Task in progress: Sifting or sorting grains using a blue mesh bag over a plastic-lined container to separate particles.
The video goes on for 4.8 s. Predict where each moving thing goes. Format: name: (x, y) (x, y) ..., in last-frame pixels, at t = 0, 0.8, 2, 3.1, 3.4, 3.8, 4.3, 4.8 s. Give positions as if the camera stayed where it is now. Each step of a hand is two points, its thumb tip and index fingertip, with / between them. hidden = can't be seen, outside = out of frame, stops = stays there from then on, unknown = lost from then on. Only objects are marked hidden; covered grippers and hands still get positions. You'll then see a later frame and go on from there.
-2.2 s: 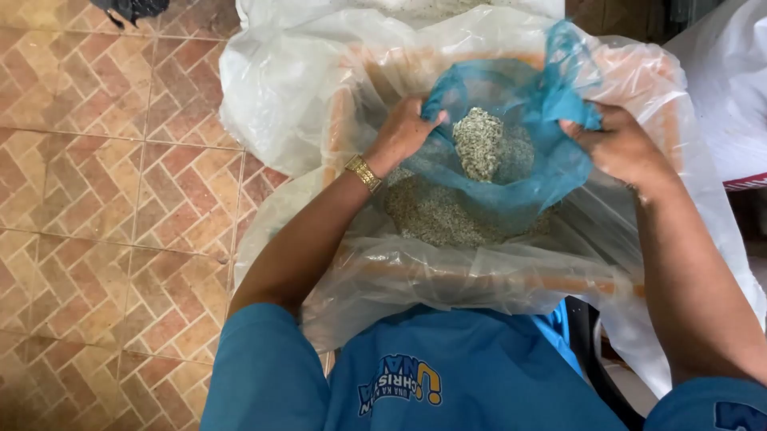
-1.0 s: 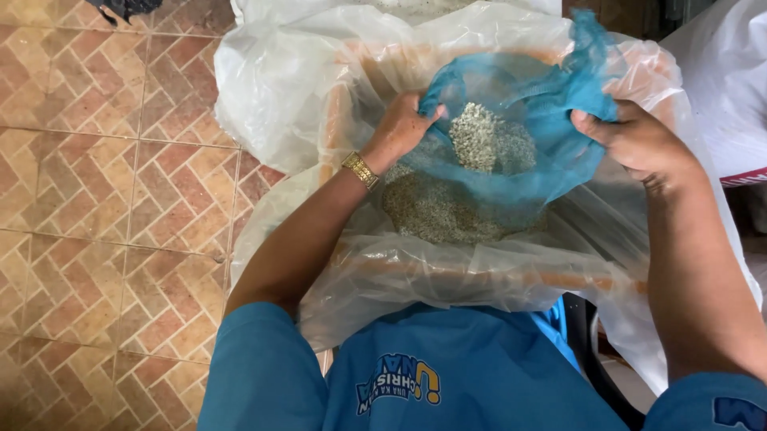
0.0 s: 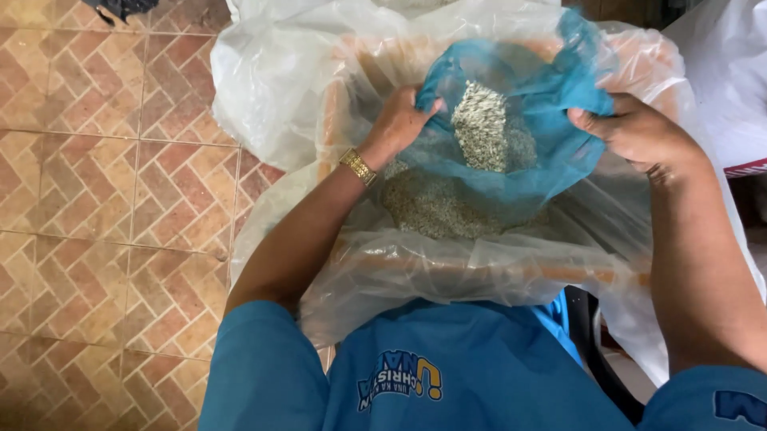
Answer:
blue mesh bag: (513, 123) (522, 115) (511, 112) (518, 95) (513, 104) (512, 96) stops
clump of coarse pale grains: (481, 126) (486, 123) (494, 119) (518, 108) (511, 117) (512, 112) (507, 104) (491, 106)
left hand: (446, 101)/(445, 107) (446, 100)/(444, 112) (461, 90)/(473, 93) (458, 77)/(481, 72) (460, 81)/(482, 80) (451, 79)/(467, 80) (435, 95)/(432, 88) (422, 87)/(419, 91)
right hand: (569, 109)/(566, 117) (583, 97)/(577, 109) (570, 113)/(567, 123) (593, 87)/(586, 100) (582, 94)/(574, 104) (590, 85)/(585, 97) (593, 87)/(585, 96) (598, 76)/(592, 79)

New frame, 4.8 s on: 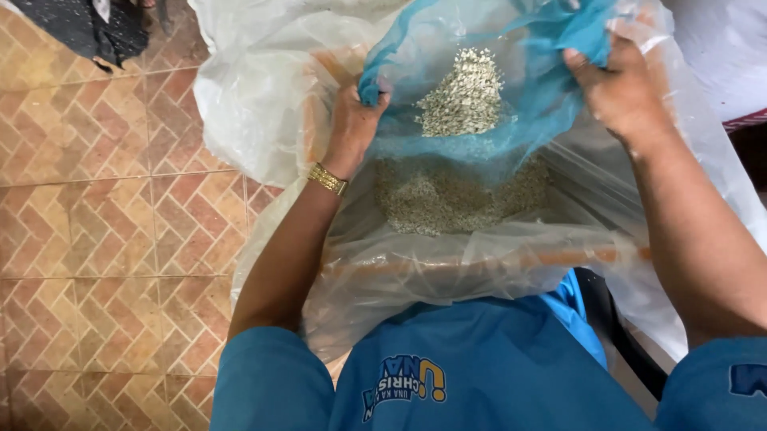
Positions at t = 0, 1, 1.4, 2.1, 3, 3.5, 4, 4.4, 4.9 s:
blue mesh bag: (485, 84) (491, 116) (493, 118) (469, 138) (474, 103) (461, 127) (506, 103) (480, 95) (506, 90)
clump of coarse pale grains: (463, 98) (468, 124) (468, 123) (453, 186) (435, 136) (444, 158) (476, 122) (455, 102) (484, 109)
left hand: (391, 90)/(388, 95) (412, 100)/(417, 103) (412, 103)/(422, 101) (474, 157)/(469, 92) (418, 98)/(411, 108) (447, 111)/(448, 98) (431, 102)/(439, 96) (380, 70)/(394, 63) (428, 116)/(416, 95)
right hand: (567, 50)/(563, 54) (528, 98)/(589, 108) (527, 112)/(549, 130) (469, 141)/(475, 124) (577, 41)/(570, 27) (456, 163)/(487, 57) (560, 56)/(557, 49) (539, 68)/(537, 70) (577, 44)/(584, 37)

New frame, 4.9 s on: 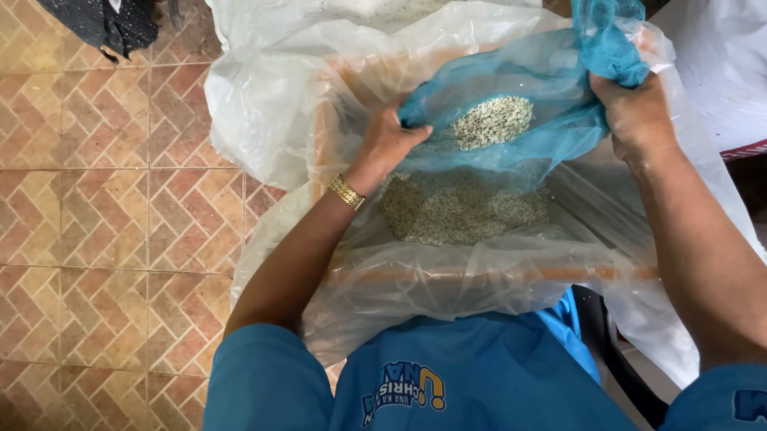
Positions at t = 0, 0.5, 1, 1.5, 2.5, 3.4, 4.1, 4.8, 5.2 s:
blue mesh bag: (515, 105) (497, 100) (490, 120) (500, 110) (499, 128) (511, 113) (503, 104) (502, 88) (499, 95)
clump of coarse pale grains: (493, 122) (472, 113) (481, 135) (496, 132) (486, 141) (486, 128) (494, 107) (499, 88) (490, 107)
left hand: (438, 125)/(428, 104) (396, 85)/(388, 119) (437, 115)/(442, 111) (427, 92)/(441, 98) (443, 113)/(449, 119) (434, 110)/(440, 111) (406, 86)/(415, 84) (380, 78)/(381, 66) (387, 79)/(392, 62)
right hand: (586, 65)/(593, 59) (574, 75)/(574, 82) (556, 101)/(566, 86) (570, 78)/(572, 75) (547, 113)/(542, 111) (574, 83)/(567, 85) (598, 66)/(599, 67) (595, 62)/(601, 56) (585, 70)/(590, 70)

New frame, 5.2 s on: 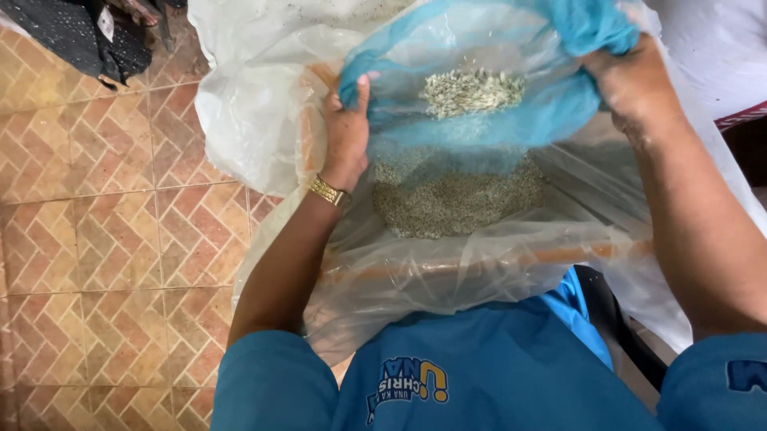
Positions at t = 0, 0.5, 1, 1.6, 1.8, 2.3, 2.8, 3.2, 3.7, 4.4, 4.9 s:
blue mesh bag: (482, 79) (477, 80) (481, 86) (478, 83) (479, 96) (488, 110) (499, 112) (496, 107) (498, 109) (493, 111) (501, 112)
clump of coarse pale grains: (473, 92) (461, 81) (460, 91) (465, 92) (465, 109) (460, 133) (464, 140) (460, 144) (462, 135) (465, 133) (460, 140)
left hand: (367, 74)/(370, 56) (362, 70)/(361, 54) (376, 69)/(390, 72) (371, 70)/(379, 62) (393, 88)/(404, 90) (417, 116)/(426, 120) (416, 129)/(421, 113) (412, 128)/(417, 109) (411, 124)/(413, 106) (404, 126)/(406, 107) (415, 114)/(421, 120)
right hand: (568, 44)/(573, 44) (580, 28)/(603, 56) (556, 47)/(559, 44) (549, 67)/(553, 61) (539, 80)/(545, 71) (540, 65)/(545, 41) (463, 164)/(451, 144) (467, 126)/(482, 128) (453, 153)/(458, 141) (438, 163)/(432, 128) (463, 113)/(477, 114)

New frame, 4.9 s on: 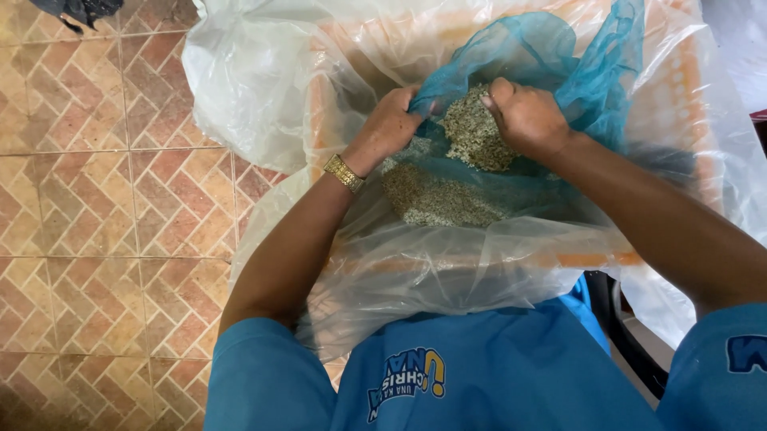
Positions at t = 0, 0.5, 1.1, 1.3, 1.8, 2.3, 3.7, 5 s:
left hand: (440, 100)/(443, 106) (433, 115)/(435, 115) (414, 117)/(431, 115) (407, 115)/(423, 118) (418, 113)/(418, 84) stops
right hand: (485, 101)/(497, 102) (467, 146)/(466, 121) (477, 103)/(494, 115) (498, 111)/(493, 97) (499, 120)/(491, 110) (492, 134)/(485, 124) (498, 105)/(500, 96) (471, 143)/(468, 134)

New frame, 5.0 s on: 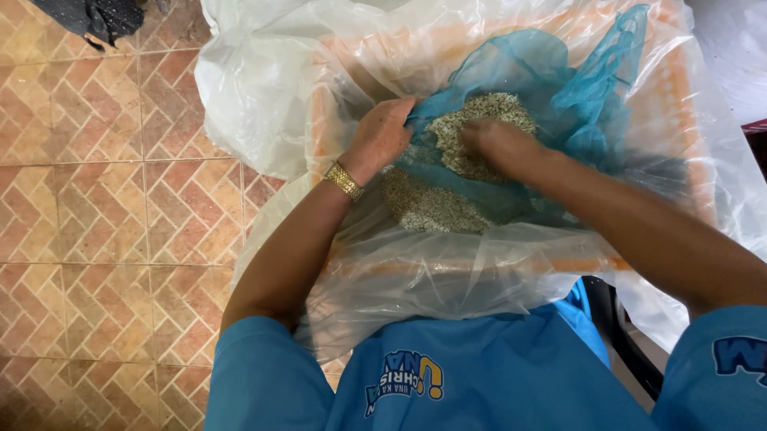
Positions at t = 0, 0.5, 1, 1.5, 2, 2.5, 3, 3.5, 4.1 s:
left hand: (420, 122)/(418, 94) (409, 121)/(418, 124) (420, 122)/(419, 94) stops
right hand: (468, 150)/(466, 142) (496, 119)/(508, 116) (488, 122)/(485, 114) (495, 104)/(504, 104) (474, 141)/(468, 130) (468, 138)/(470, 131) (477, 128)/(492, 125) (475, 136)/(484, 130) (443, 161)/(441, 148)

